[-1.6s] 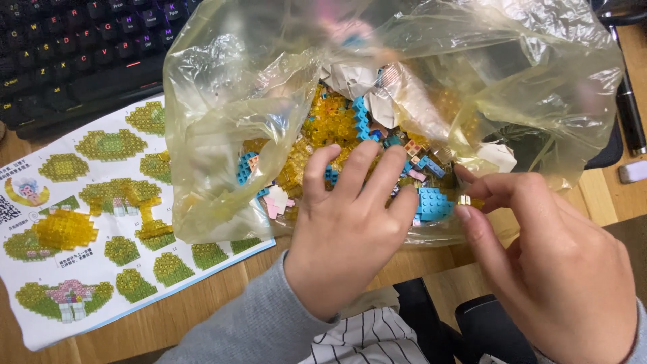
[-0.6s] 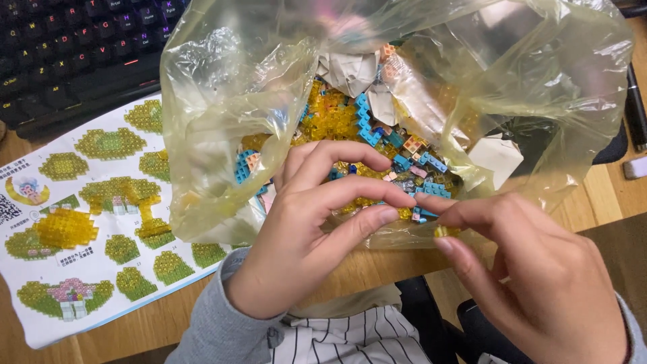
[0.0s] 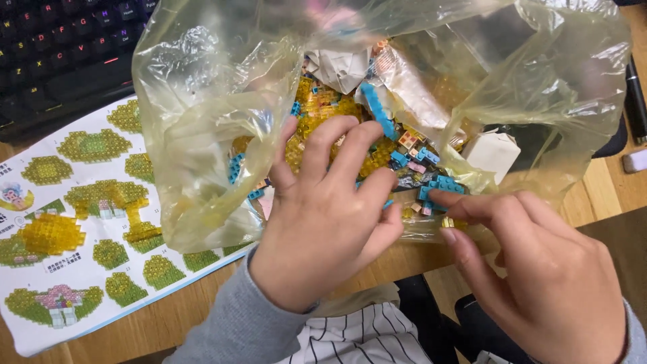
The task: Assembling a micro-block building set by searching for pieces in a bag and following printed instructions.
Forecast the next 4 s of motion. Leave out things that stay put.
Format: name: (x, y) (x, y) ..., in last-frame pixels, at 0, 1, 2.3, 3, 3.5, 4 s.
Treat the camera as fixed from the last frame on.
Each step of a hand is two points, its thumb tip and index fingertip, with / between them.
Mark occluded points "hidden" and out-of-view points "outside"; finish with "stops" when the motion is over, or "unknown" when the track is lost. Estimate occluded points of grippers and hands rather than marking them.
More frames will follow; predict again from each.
translucent yellow plastic bag of micro-blocks: (374, 119) (377, 111) (363, 119) (361, 120) (364, 120) (371, 118)
small translucent yellow block piece: (451, 222) (473, 253) (437, 218) (426, 201) (403, 196) (405, 190)
blue zigzag block strip: (378, 111) (361, 124) (361, 124) (361, 124) (361, 124) (354, 109)
left hand: (392, 197)/(374, 198) (406, 207)/(418, 194) (378, 204)/(356, 150) (327, 195)/(331, 170) (344, 199)/(343, 171) (328, 159)/(317, 168)
right hand: (455, 229)/(462, 216) (472, 261)/(481, 238) (442, 230)/(441, 201) (431, 211)/(427, 185) (409, 202)/(405, 176) (412, 197)/(407, 171)

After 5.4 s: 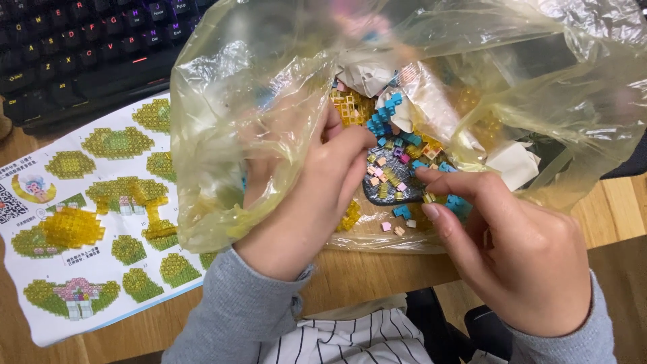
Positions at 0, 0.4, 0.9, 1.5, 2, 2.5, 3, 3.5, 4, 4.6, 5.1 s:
translucent yellow plastic bag of micro-blocks: (402, 121) (405, 123) (405, 122) (397, 111) (397, 111) (414, 110) (420, 106) (393, 108) (422, 121) (416, 121) (419, 115)
small translucent yellow block piece: (433, 198) (433, 199) (432, 198) (432, 194) (432, 194) (496, 182) (516, 184) (555, 202) (528, 217) (468, 212) (474, 199)
tiny translucent yellow brick: hidden hidden hidden (416, 154) (405, 167) hidden hidden hidden hidden hidden hidden
left hand: (367, 148)/(351, 152) (353, 156)/(369, 155) (381, 126)/(361, 133) (388, 154)/(413, 146) (388, 148)/(411, 173) (404, 187)/(396, 192) (403, 153)/(460, 138) (347, 108)/(409, 92) (422, 140)/(442, 106) (383, 181)/(378, 177) (389, 145)/(391, 115)
right hand: (437, 206)/(434, 182) (438, 205)/(435, 181) (438, 205)/(435, 185) (437, 205)/(434, 178) (438, 203)/(436, 180) (495, 192)/(509, 172) (517, 197)/(535, 184) (555, 217)/(579, 204) (529, 229)/(542, 215) (463, 226)/(480, 209) (476, 212)/(486, 185)

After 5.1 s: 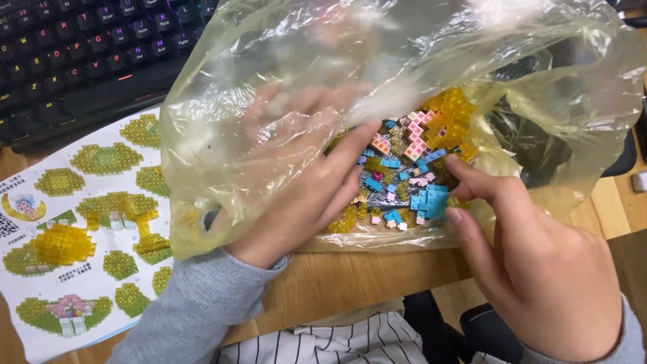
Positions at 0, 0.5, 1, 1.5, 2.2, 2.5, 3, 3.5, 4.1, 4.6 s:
small translucent yellow block piece: (457, 202) (445, 189) (453, 193) (450, 223) (440, 211) (445, 207) (473, 234) (453, 281) (462, 292) (496, 214)
tiny translucent yellow brick: hidden hidden hidden hidden hidden hidden (431, 159) (420, 185) (418, 195) hidden
left hand: (370, 153)/(375, 121) (380, 155)/(382, 106) (372, 187)/(373, 180) (378, 189)/(391, 164) (396, 185)/(397, 175) (396, 184)/(404, 165) (404, 190)/(421, 152) (400, 201)/(415, 173) (401, 200)/(429, 182) (383, 193)/(379, 192)
right hand: (459, 215)/(468, 188) (446, 197)/(460, 183) (452, 203)/(466, 190) (453, 233)/(458, 219) (442, 222)/(449, 204) (444, 221)/(450, 210) (478, 242)/(477, 227) (453, 276)/(456, 271) (464, 283)/(473, 275) (507, 219)/(499, 209)

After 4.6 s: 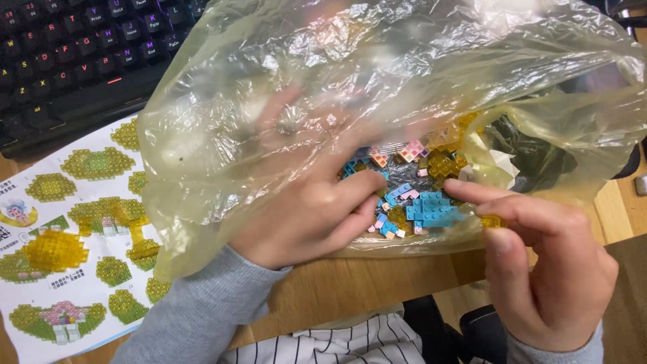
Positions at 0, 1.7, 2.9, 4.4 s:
translucent yellow plastic bag of micro-blocks: (394, 126) (399, 123) (385, 117) (382, 115)
small translucent yellow block piece: (491, 221) (446, 203) (505, 150) (498, 149)
pink block assembly: (412, 150) (434, 128) (496, 127) (497, 116)
left hand: (376, 199)/(373, 197) (337, 157)/(328, 151) (368, 146)/(395, 135) (396, 126)/(403, 124)
right hand: (503, 228)/(494, 216) (453, 205)/(459, 196) (509, 162)/(523, 155) (503, 162)/(517, 155)

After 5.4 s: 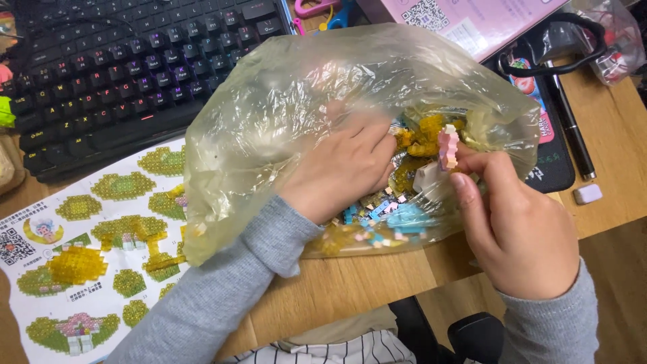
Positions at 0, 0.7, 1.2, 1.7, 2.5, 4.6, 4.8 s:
translucent yellow plastic bag of micro-blocks: (362, 144) (355, 144) (336, 141) (361, 142) (357, 140) (370, 140) (361, 144)
pink block assembly: (448, 147) (372, 216) stops
left hand: (383, 157)/(379, 153) (342, 152)/(342, 102) (309, 204)/(346, 166) (295, 91)/(315, 58) (284, 78)/(315, 51) (313, 78)/(321, 78) (349, 149)/(363, 143)
right hand: (461, 182)/(469, 172) (406, 159)/(416, 161) (357, 62)/(354, 65) (385, 89)/(382, 86) (377, 79)/(381, 76) (404, 89)/(413, 16) (434, 125)/(393, 83)

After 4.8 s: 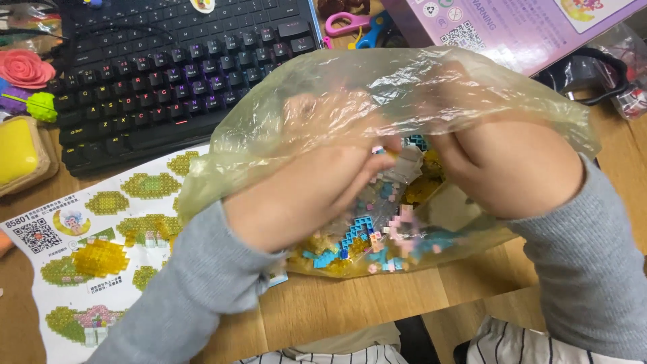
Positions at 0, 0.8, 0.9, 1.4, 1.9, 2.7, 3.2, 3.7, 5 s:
translucent yellow plastic bag of micro-blocks: (389, 160) (393, 151) (393, 151) (360, 158) (351, 161) (340, 165) (342, 153) (351, 159) (363, 159)
small translucent yellow block piece: hidden (433, 176) (432, 176) hidden hidden hidden (383, 201) (419, 210) (417, 203)
tiny translucent yellow brick: (389, 155) (403, 256) (401, 259) hidden hidden hidden hidden hidden hidden
left hand: (380, 164)/(391, 160) (401, 273)/(403, 245) (401, 270)/(397, 242) (227, 195)/(274, 140) (225, 188)/(271, 166) (262, 199)/(277, 180) (337, 215)/(341, 208) (351, 217)/(363, 195) (376, 195)/(375, 195)
right hand: (460, 146)/(424, 105) (445, 185)/(438, 173) (445, 186)/(440, 174) (356, 195)/(352, 183) (413, 178)/(372, 153) (332, 192)/(316, 157) (390, 207)/(377, 186) (425, 216)/(413, 196) (426, 214)/(410, 194)

